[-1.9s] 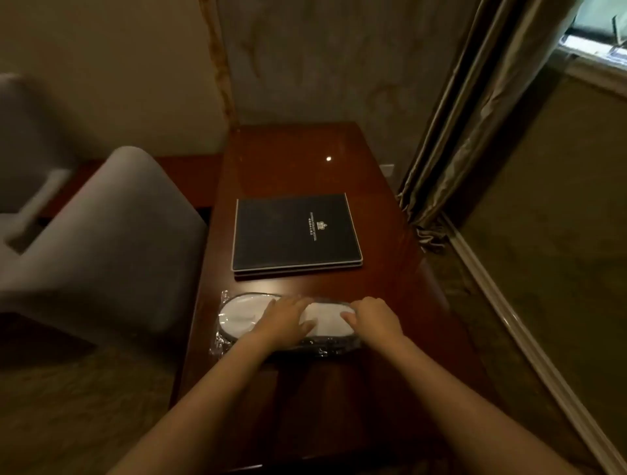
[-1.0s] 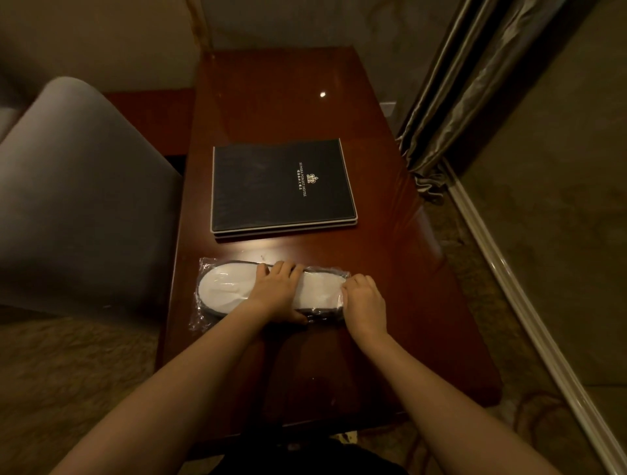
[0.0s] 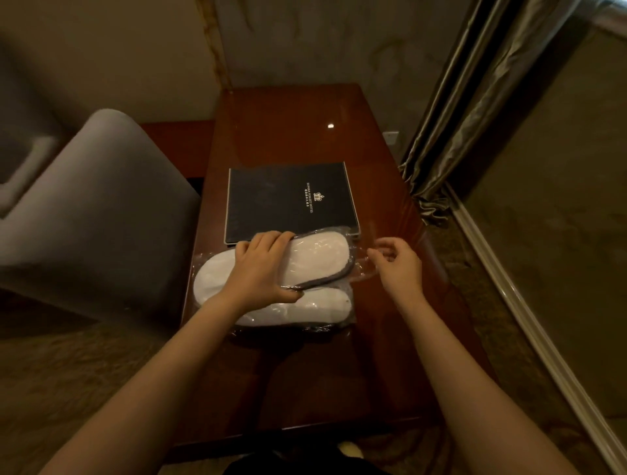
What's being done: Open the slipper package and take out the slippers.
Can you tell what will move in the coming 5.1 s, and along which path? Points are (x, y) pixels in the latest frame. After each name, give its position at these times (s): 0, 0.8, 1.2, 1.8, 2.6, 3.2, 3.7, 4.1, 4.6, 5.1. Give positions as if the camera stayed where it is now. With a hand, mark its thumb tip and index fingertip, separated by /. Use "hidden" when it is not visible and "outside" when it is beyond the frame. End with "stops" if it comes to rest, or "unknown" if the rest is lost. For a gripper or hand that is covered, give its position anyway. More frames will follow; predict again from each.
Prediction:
white slipper with grey trim: (276, 266) (265, 278) (286, 286) (312, 274) (359, 236) (346, 163) (321, 204) (320, 211) stops
white slipper with grey trim: hidden hidden hidden hidden hidden (336, 187) (311, 223) (325, 229) (342, 236) (342, 236)
clear plastic slipper wrapper: (280, 267) (268, 277) (286, 288) (301, 277) (302, 242) (285, 226) (292, 234) stops
left hand: (304, 292)/(293, 232) (293, 300)/(283, 237) (318, 310)/(310, 248) (312, 307)/(304, 238) (322, 282)/(312, 210) (306, 234)/(282, 195) (323, 252)/(294, 208) (327, 296)/(317, 242) (324, 329)/(321, 272) (332, 331)/(328, 280)
right hand: (371, 248)/(375, 240) (334, 250)/(332, 235) (363, 256)/(342, 247) (352, 246)/(345, 240) (384, 213)/(373, 208) (391, 174)/(386, 169) (345, 217)/(345, 216) (342, 233)/(351, 232) (349, 262)/(352, 267) (344, 295)/(342, 297)

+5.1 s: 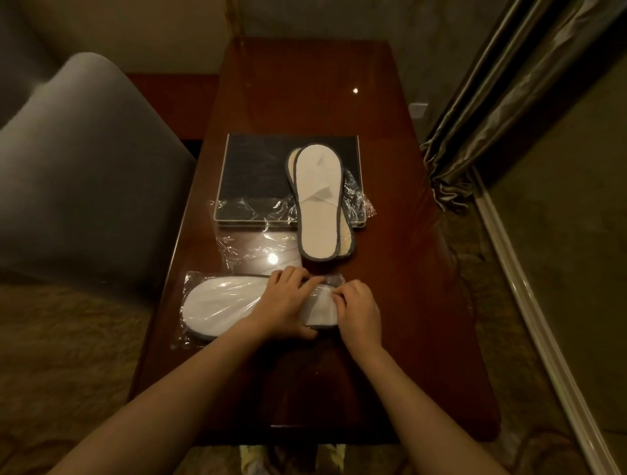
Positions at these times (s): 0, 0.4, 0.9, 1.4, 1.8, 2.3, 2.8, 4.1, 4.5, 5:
stacked pair of white slippers: (265, 306) (268, 302) (258, 297) (252, 296) (251, 294) (282, 283) (302, 284) (377, 204) (379, 198) (382, 198)
clear plastic slipper wrapper: (263, 307) (276, 300) (268, 291) (258, 288) (256, 285) (268, 276) (264, 276) (280, 292) (295, 308) (295, 308)
left hand: (319, 330)/(321, 273) (315, 326)/(312, 258) (306, 317)/(300, 245) (304, 316)/(296, 242) (301, 320)/(294, 239) (294, 325)/(288, 238) (305, 324)/(302, 242) (317, 338)/(308, 256) (341, 281)/(325, 243) (320, 217)/(294, 213)
right hand: (336, 292)/(334, 293) (377, 264)/(371, 260) (361, 271)/(367, 258) (319, 278)/(334, 275) (342, 268)/(329, 270) (341, 259)/(342, 245) (319, 266)/(320, 254) (413, 217)/(416, 213) (408, 214)/(410, 214) (410, 212)/(413, 212)

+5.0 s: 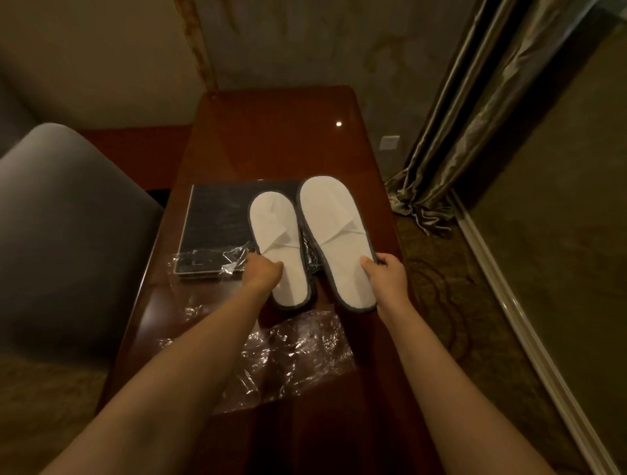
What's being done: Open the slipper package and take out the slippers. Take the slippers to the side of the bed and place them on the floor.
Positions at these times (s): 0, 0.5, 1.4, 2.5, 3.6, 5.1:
white slipper with grey trim: (280, 248) (282, 238) outside outside outside outside
white slipper with grey trim: (303, 257) (210, 269) outside outside outside outside
stacked pair of white slippers: (338, 241) (325, 231) (10, 266) outside outside outside
left hand: (280, 263)/(255, 260) (272, 252)/(268, 249) outside outside outside outside
right hand: (363, 255)/(369, 253) (352, 245)/(357, 243) (53, 285)/(77, 265) outside outside outside

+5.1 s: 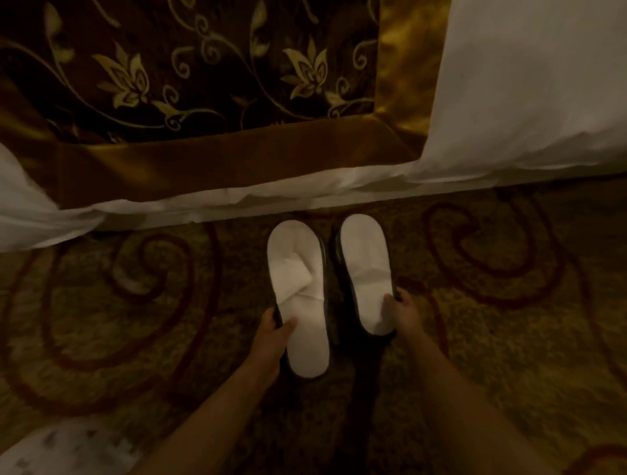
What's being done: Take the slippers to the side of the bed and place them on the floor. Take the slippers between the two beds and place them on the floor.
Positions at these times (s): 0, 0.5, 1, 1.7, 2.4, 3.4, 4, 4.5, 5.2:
white slipper with grey trim: (300, 297) (299, 283) (323, 261) hidden hidden hidden hidden outside outside
white slipper with grey trim: (325, 289) (321, 269) (314, 242) hidden hidden hidden outside outside outside
left hand: (293, 317)/(283, 303) (291, 302)/(283, 290) (299, 257)/(303, 236) unknown
right hand: (388, 294)/(392, 289) (369, 266)/(376, 252) (331, 250)/(322, 221) unknown

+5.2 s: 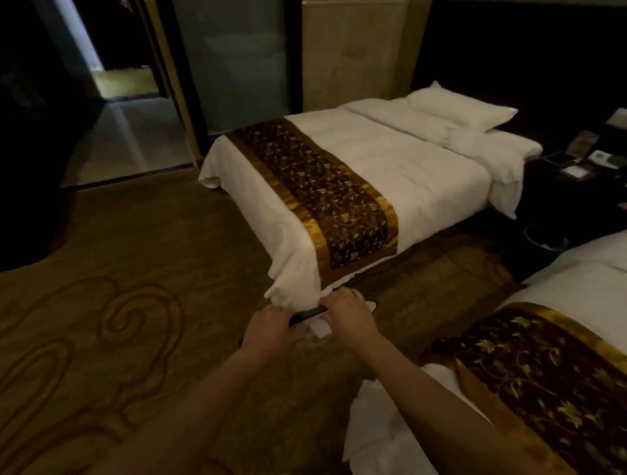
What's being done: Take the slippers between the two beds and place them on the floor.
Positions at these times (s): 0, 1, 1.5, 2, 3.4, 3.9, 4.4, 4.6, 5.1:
white slipper with grey trim: (310, 324) (414, 202) (460, 183) (481, 210) (465, 283) stops
white slipper with grey trim: (308, 310) (416, 193) (462, 176) (481, 201) (446, 286) (450, 276) (449, 287) (445, 292) (444, 293)
left hand: (297, 319)/(297, 318) (409, 195)/(406, 198) (456, 175)/(456, 178) (482, 202)/(480, 204) (446, 281)/(444, 281) (449, 275)/(449, 279) (439, 268)/(437, 268) (435, 274)/(433, 275) (432, 276)/(433, 274)
right hand: (325, 310)/(320, 307) (426, 197)/(424, 194) (470, 175)/(468, 175) (488, 201)/(484, 198) (467, 274)/(468, 272) (448, 274)/(448, 270) (457, 285)/(458, 288) (455, 291)/(457, 290) (443, 297)/(455, 288)

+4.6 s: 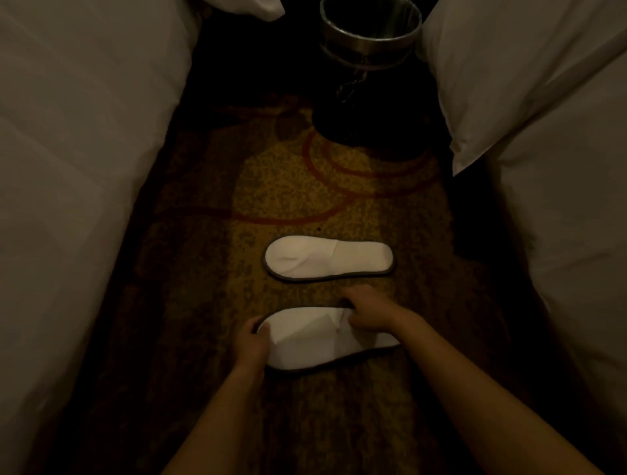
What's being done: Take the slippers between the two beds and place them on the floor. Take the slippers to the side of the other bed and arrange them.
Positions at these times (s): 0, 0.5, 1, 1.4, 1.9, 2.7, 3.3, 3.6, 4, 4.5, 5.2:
left hand: (265, 321)/(261, 316) (264, 334)/(260, 314) (269, 338)/(263, 318) (275, 321)/(261, 314) (276, 296)/(250, 305) unknown
right hand: (347, 317)/(342, 300) (339, 361)/(335, 303) (342, 363)/(338, 306) (341, 366)/(339, 305) (405, 341)/(422, 285) unknown

